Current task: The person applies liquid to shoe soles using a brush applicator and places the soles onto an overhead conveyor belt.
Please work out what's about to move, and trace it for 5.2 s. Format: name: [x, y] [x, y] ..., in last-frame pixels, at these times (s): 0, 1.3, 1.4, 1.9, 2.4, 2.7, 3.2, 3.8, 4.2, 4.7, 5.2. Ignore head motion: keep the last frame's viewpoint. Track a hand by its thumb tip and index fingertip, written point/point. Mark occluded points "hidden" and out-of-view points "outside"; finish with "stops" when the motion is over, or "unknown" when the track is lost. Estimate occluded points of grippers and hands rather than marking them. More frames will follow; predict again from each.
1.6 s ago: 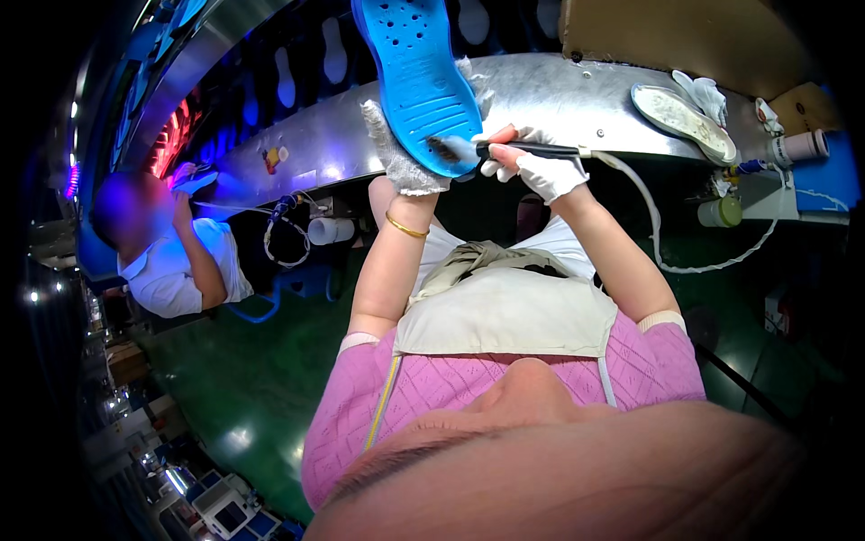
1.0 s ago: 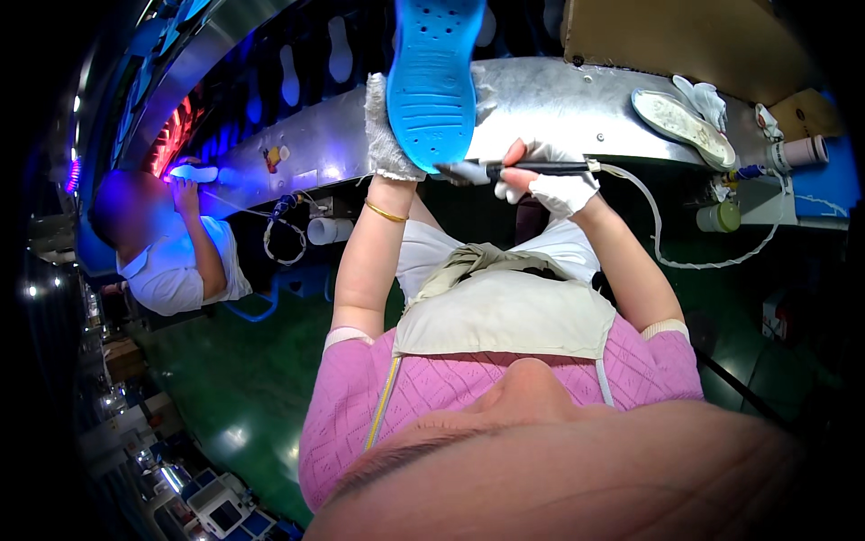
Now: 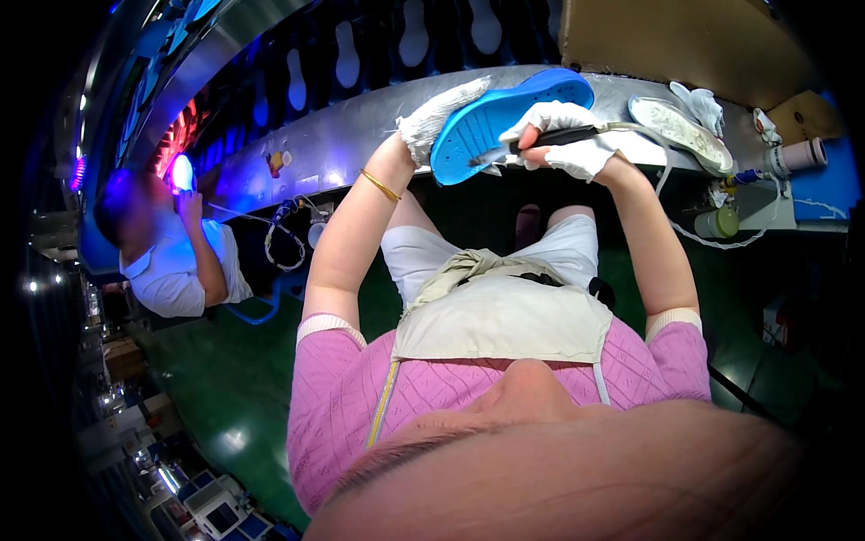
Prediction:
black brush applicator with hose: [534, 142] [531, 176] [527, 158] [495, 148] [554, 66] [543, 112] [560, 115] [525, 113] [555, 150] [538, 143] [600, 106]
blue shoe sole: [504, 118] [455, 94] [449, 94] [464, 106] [479, 129] [475, 133] [474, 136] [472, 121] [460, 124] [470, 127] outside
left hand: [481, 82]/[499, 103] [405, 90]/[458, 80] [395, 94]/[451, 78] [408, 115]/[458, 99] [424, 128]/[493, 118] [423, 129]/[489, 121] [422, 133]/[486, 122] [415, 121]/[472, 107] [423, 102]/[460, 99] [444, 102]/[467, 99] outside
right hand: [524, 158]/[524, 146] [521, 181]/[517, 169] [507, 174]/[508, 163] [486, 152]/[489, 139] [529, 76]/[534, 65] [530, 122]/[534, 111] [555, 115]/[544, 114] [524, 135]/[520, 129] [540, 136]/[545, 143] [523, 141]/[529, 144] [619, 92]/[607, 95]

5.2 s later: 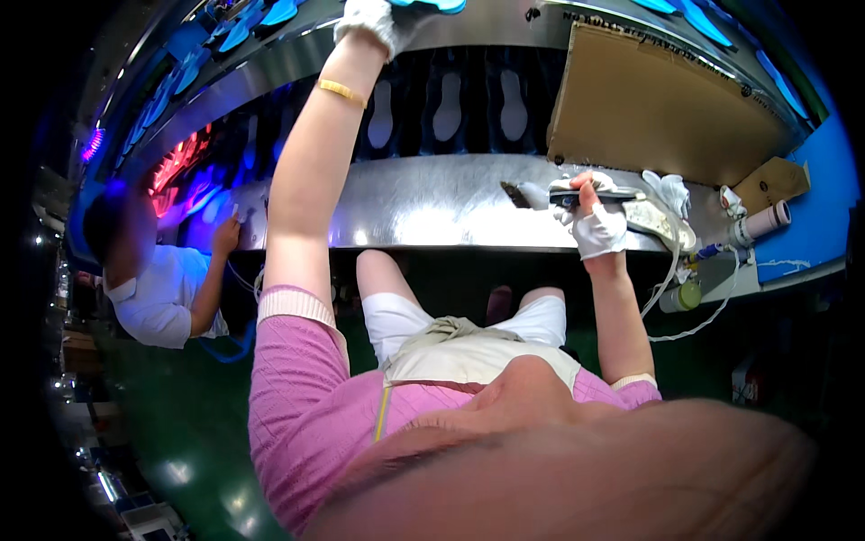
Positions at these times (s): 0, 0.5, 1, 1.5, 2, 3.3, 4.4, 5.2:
black brush applicator with hose: [569, 196] [539, 208] [549, 213] [479, 226] [461, 237] [471, 267] [479, 258] [512, 218]
blue shoe sole: [427, 4] outside outside hidden hidden hidden hidden hidden
blue shoe sole: hidden outside [342, 131] [434, 274] [445, 261] [396, 205] [454, 197] [411, 158]
left hand: outside outside [227, 79]/[267, 79] [380, 215]/[448, 209] [384, 222]/[432, 202] [342, 216]/[422, 178] [451, 167]/[460, 176] [359, 150]/[410, 144]
right hand: [586, 185]/[576, 187] [532, 216]/[539, 203] [533, 212]/[542, 199] [475, 230]/[485, 220] [447, 238]/[456, 220] [460, 276]/[460, 268] [472, 271]/[470, 262] [501, 230]/[507, 220]

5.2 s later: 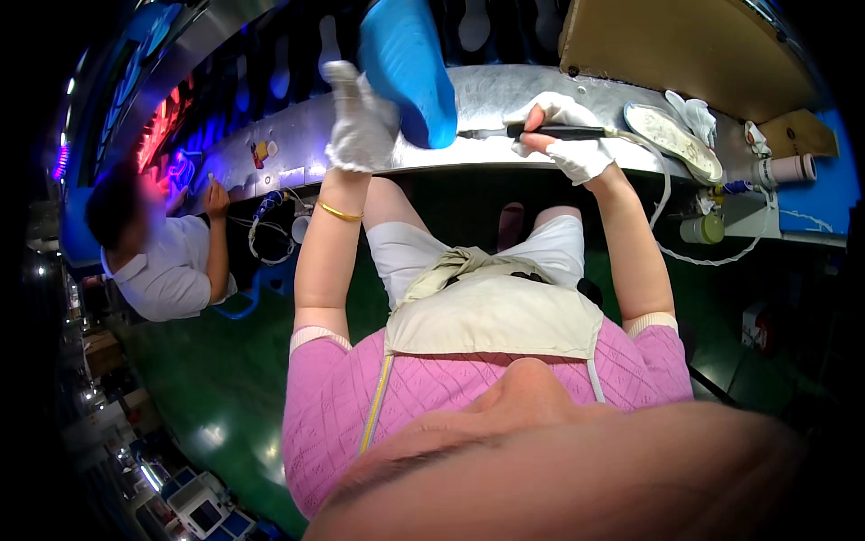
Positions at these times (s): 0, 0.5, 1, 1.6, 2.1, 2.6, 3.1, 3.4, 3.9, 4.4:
black brush applicator with hose: [535, 131] [534, 131] [496, 184] [494, 203] [495, 194] [499, 172] [499, 204] [496, 174] [513, 156] [560, 146]
blue shoe sole: [409, 70] [470, 166] [457, 154] [434, 140] [451, 113] [417, 94] [421, 83] [463, 85] [498, 119] [497, 128]
left hand: [345, 69]/[407, 56] [433, 144]/[483, 131] [404, 131]/[453, 116] [376, 116]/[433, 98] [377, 134]/[462, 105] [354, 127]/[424, 81] [357, 100]/[430, 67] [395, 82]/[446, 80] [459, 83]/[483, 95] [460, 89]/[490, 107]
right hand: [522, 145]/[528, 133] [516, 131]/[523, 122] [479, 187]/[482, 171] [479, 206]/[481, 193] [488, 199]/[488, 191] [481, 178]/[480, 173] [485, 206]/[488, 198] [491, 190]/[490, 177] [509, 179]/[510, 167] [538, 164]/[542, 150]

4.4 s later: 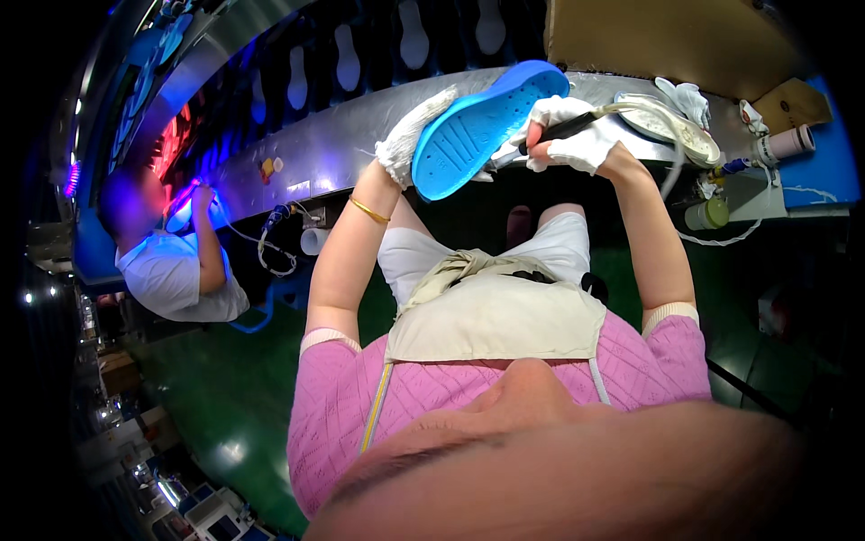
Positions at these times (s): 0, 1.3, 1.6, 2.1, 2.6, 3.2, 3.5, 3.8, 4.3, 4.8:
black brush applicator with hose: [543, 137] [557, 136] [534, 184] [517, 172] [544, 99] [545, 79] [476, 66] [545, 77] [564, 95] [573, 119]
blue shoe sole: [484, 127] [461, 129] [449, 116] [447, 112] [458, 132] [469, 137] [481, 158] [467, 143] [441, 96] outside
left hand: [444, 92]/[476, 107] [416, 128]/[466, 120] [399, 120]/[451, 105] [387, 123]/[448, 107] [406, 138]/[464, 119] [417, 140]/[482, 128] [427, 148]/[501, 145] [413, 153]/[485, 140] [378, 93]/[457, 79] outside
right hand: [524, 156]/[526, 143] [552, 139]/[543, 133] [530, 179]/[518, 171] [509, 188]/[510, 176] [534, 101]/[540, 91] [549, 77]/[547, 73] [501, 52]/[490, 53] [565, 73]/[550, 70] [562, 99]/[569, 91] [565, 127]/[580, 116]

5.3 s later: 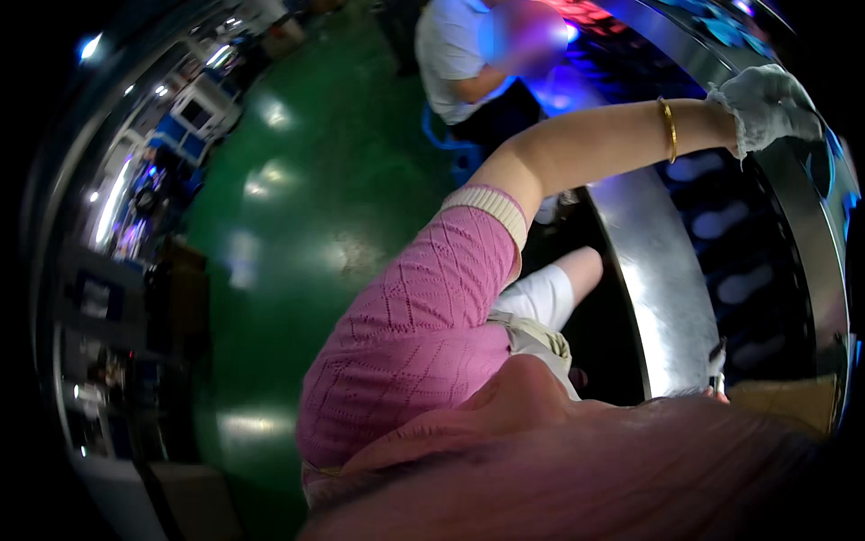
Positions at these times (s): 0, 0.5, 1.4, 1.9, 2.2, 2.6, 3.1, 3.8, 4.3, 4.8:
black brush applicator with hose: [718, 379] [705, 369] [678, 363] [636, 388] [653, 423] [677, 409] [693, 411] [668, 397] [677, 385] [699, 399]
blue shoe sole: [830, 162] [547, 323] [637, 352] [633, 352] [645, 382] [702, 341] [727, 312] [726, 327] [702, 328] [717, 298]
left hand: [808, 137]/[801, 115] [617, 205]/[617, 254] [635, 298]/[661, 323] [655, 276]/[677, 327] [664, 335]/[658, 375] [690, 289]/[721, 351] [706, 267]/[749, 326] [725, 290]/[732, 331] [735, 310]/[712, 333] [732, 255]/[730, 290]
right hand: [707, 390]/[715, 392] [700, 393]/[710, 391] [674, 362]/[689, 367] [632, 381]/[645, 382] [646, 412]/[654, 413] [675, 404]/[684, 404] [692, 410]/[692, 407] [657, 395]/[666, 392] [658, 384]/[668, 379] [690, 396]/[695, 400]

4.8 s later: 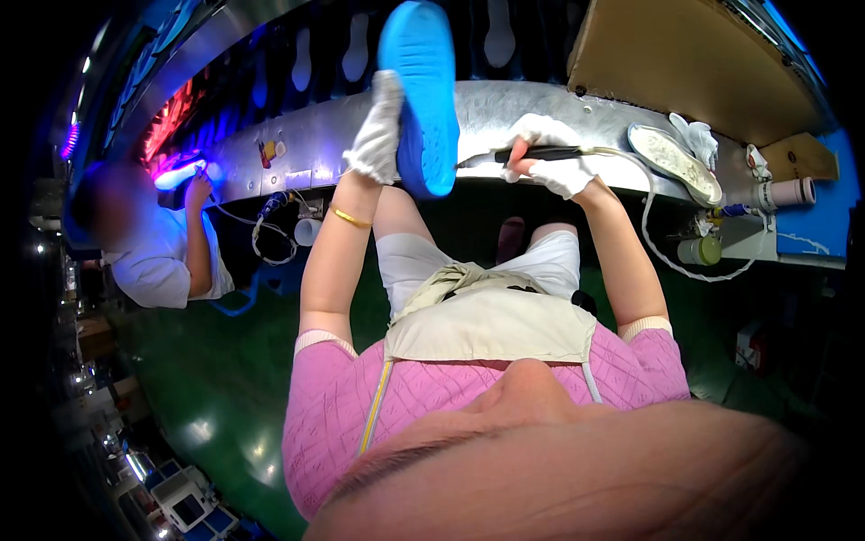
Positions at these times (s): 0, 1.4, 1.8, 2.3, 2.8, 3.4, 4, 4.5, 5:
black brush applicator with hose: [522, 154] [499, 190] [489, 215] [489, 208] [502, 184] [498, 216] [511, 237] [527, 215] [558, 196]
blue shoe sole: [422, 100] [453, 157] [432, 145] [445, 115] [423, 109] [438, 104] [438, 94] [511, 109] [544, 154]
left hand: [375, 77]/[425, 74] [400, 132]/[453, 116] [378, 123]/[436, 102] [385, 139]/[457, 113] [356, 140]/[437, 94] [372, 114]/[456, 93] [367, 100]/[465, 75] [454, 83]/[507, 101] [530, 112]/[541, 130]
right hand: [514, 165]/[521, 159] [484, 202]/[487, 188] [480, 220]/[479, 209] [480, 210]/[479, 200] [486, 192]/[484, 187] [482, 227]/[484, 219] [504, 234]/[502, 229] [515, 230]/[518, 218] [544, 211]/[546, 203]

